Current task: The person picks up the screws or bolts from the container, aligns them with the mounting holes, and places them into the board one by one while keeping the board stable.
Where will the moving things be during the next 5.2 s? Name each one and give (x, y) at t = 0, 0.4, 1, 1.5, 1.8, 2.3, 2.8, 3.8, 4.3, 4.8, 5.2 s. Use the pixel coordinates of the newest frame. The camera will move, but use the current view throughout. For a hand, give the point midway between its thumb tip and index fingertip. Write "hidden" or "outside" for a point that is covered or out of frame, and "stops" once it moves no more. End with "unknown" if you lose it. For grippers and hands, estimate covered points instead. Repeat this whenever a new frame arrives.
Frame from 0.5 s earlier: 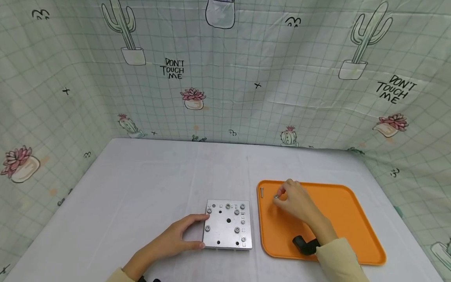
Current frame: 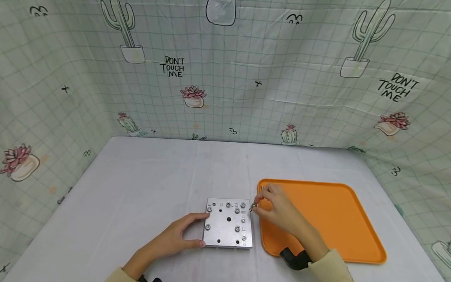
silver socket-head bolt: (253, 207) (239, 211) (231, 218) stops
right hand: (255, 207) (242, 213) (233, 216) (232, 218) (232, 219) (249, 190) (266, 184) (267, 191) stops

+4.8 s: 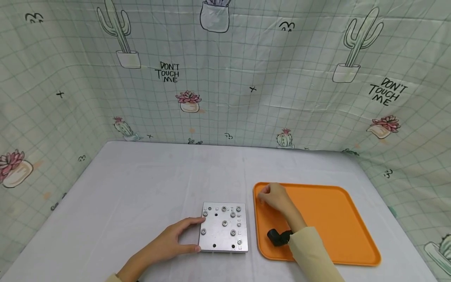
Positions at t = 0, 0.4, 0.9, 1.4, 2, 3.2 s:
silver socket-head bolt: hidden (261, 195) (258, 209) (242, 237) (234, 243) (233, 244)
right hand: (262, 196) (263, 195) (259, 210) (244, 236) (236, 242) (236, 245)

